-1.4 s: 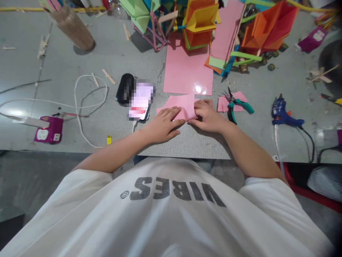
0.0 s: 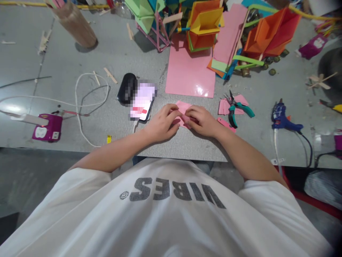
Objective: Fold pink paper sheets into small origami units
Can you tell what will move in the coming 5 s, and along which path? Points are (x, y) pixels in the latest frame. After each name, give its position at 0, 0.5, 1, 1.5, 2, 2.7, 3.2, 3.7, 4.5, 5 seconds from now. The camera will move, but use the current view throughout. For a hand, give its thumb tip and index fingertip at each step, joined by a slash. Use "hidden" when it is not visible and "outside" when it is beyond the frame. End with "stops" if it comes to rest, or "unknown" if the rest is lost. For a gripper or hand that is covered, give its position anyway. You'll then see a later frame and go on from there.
folded pink origami paper: (182, 112) (184, 112) (184, 112) (185, 110) (185, 111) (188, 111) (189, 111) (187, 110) (191, 119) (185, 121)
left hand: (175, 123)/(181, 117) (176, 124)/(181, 116) (176, 126)/(180, 112) (177, 125)/(187, 117) (177, 125)/(186, 118) (177, 125)/(187, 117) (177, 125)/(186, 115) (181, 130)/(187, 116) (181, 138)/(187, 123) (176, 125)/(185, 113)
right hand: (183, 121)/(185, 122) (186, 118)/(193, 120) (188, 117)/(195, 119) (188, 117)/(196, 119) (189, 124)/(193, 115) (197, 119)/(197, 118) (197, 110)/(199, 112) (189, 113)/(195, 110) (191, 113)/(199, 116) (188, 124)/(192, 123)

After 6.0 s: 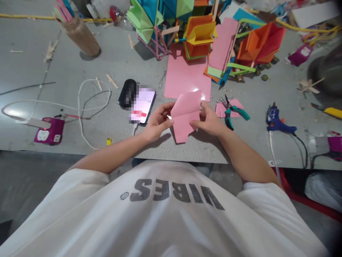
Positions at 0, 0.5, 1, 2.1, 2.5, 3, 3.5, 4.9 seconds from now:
left hand: (175, 124)/(175, 105) (173, 125)/(172, 108) (172, 127)/(173, 106) (171, 130)/(176, 119) (174, 131)/(179, 118) (173, 128)/(174, 120) (172, 127)/(170, 124) (174, 127)/(176, 125)
right hand: (186, 125)/(188, 106) (187, 120)/(188, 108) (182, 127)/(181, 127) (180, 137)/(176, 138) (180, 133)/(177, 134) stops

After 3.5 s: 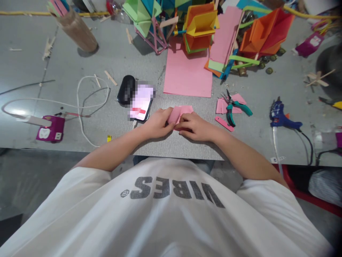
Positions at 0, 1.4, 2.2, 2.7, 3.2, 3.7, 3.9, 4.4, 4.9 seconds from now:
left hand: (172, 124)/(170, 121) (174, 124)/(176, 122) (174, 125)/(174, 122) (174, 124)/(174, 122) (175, 124)/(177, 120) stops

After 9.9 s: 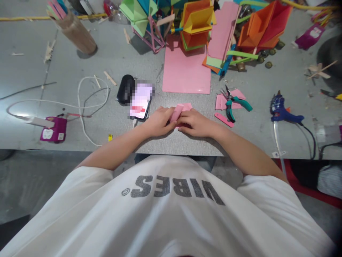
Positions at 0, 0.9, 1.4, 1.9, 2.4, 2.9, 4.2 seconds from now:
folded pink origami paper: (180, 111) (180, 112) (180, 112) (182, 115) (182, 115) (182, 115) (186, 118)
left hand: (174, 122)/(174, 119) (174, 118)/(176, 99) (173, 121)/(177, 104) (175, 121)/(176, 116) (175, 121)/(177, 116) (175, 122)/(177, 119) (173, 120)/(175, 118)
right hand: (177, 129)/(175, 129) (179, 127)/(181, 124) (179, 123)/(174, 121) (183, 115)/(178, 116) (183, 114)/(188, 118) (183, 115)/(186, 118) (184, 118)/(191, 115)

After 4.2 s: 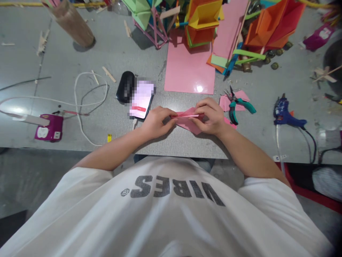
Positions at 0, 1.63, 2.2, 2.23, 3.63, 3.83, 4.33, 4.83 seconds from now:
right hand: (186, 120)/(193, 116) (187, 117)/(189, 116) (187, 117)/(188, 116) (187, 117)/(188, 116) (184, 122)/(185, 113) (185, 125)/(191, 101) (187, 122)/(188, 118) (186, 125)/(190, 112)

